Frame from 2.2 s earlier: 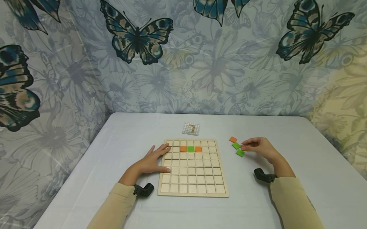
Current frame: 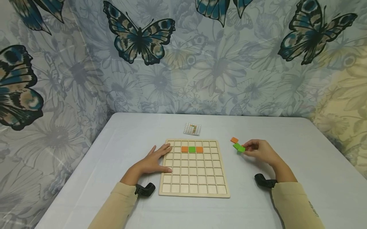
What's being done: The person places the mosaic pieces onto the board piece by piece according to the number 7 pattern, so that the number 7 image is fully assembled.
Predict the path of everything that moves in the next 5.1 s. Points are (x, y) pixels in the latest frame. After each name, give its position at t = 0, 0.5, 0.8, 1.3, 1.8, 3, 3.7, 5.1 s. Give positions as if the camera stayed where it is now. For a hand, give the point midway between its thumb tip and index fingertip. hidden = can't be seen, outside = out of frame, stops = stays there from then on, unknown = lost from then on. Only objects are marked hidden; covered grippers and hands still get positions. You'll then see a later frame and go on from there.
green square tile: (241, 149) (236, 146) (230, 145) (224, 144) (217, 143) (206, 147) (201, 153) (200, 155)
right hand: (249, 151) (244, 147) (237, 145) (230, 145) (223, 144) (212, 148) (207, 154) (206, 156)

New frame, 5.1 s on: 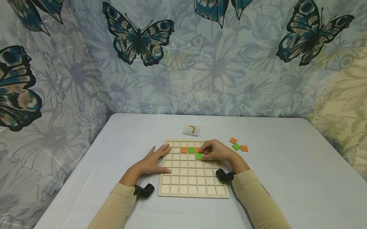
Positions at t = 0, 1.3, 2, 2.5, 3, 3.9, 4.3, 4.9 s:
orange square tile: (244, 148) (244, 148) (244, 148) (244, 148) (245, 149) (245, 148) (242, 144) (233, 144)
right hand: (205, 156) (238, 145) (247, 145) (250, 148) (250, 149) (253, 148) (249, 146) (241, 145)

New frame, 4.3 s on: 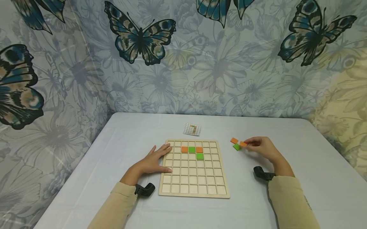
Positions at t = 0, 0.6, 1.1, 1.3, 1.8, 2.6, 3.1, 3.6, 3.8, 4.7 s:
orange square tile: (243, 144) (234, 144) (225, 146) (221, 146) (211, 150) (201, 157) (200, 159) (201, 163) stops
right hand: (250, 146) (242, 145) (232, 147) (227, 148) (216, 152) (207, 157) (206, 161) (206, 164) (206, 164) (208, 161)

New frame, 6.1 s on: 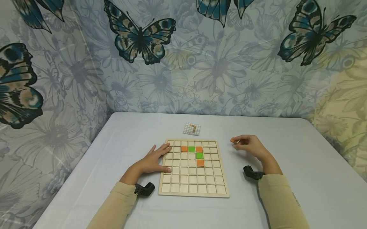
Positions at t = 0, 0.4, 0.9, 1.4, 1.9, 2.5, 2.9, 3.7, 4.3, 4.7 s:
green square tile: (237, 146) (237, 146) (237, 146) (237, 147) (237, 147) (237, 148) (236, 148) (234, 150) (225, 150) (221, 151)
right hand: (238, 144) (242, 143) (243, 146) (243, 147) (243, 147) (243, 149) (243, 149) (241, 151) (233, 152) (228, 153)

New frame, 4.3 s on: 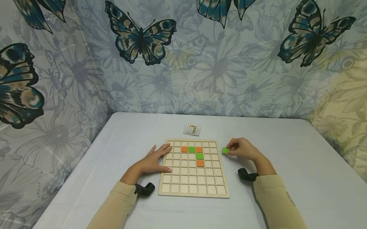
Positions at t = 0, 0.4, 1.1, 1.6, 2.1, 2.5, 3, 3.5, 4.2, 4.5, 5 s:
green square tile: (225, 151) (221, 152) (212, 156) (204, 163) (201, 169) stops
right hand: (233, 152) (228, 153) (218, 158) (210, 164) (207, 171) (207, 173) (207, 173) (212, 161) (229, 140) (238, 137) (241, 140)

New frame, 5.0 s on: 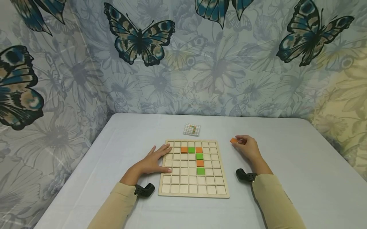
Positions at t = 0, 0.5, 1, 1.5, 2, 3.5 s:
orange square tile: (233, 141) (233, 141) (233, 142) (230, 146) (221, 150) (201, 174)
right hand: (241, 140) (241, 142) (241, 143) (238, 148) (229, 152) (207, 177)

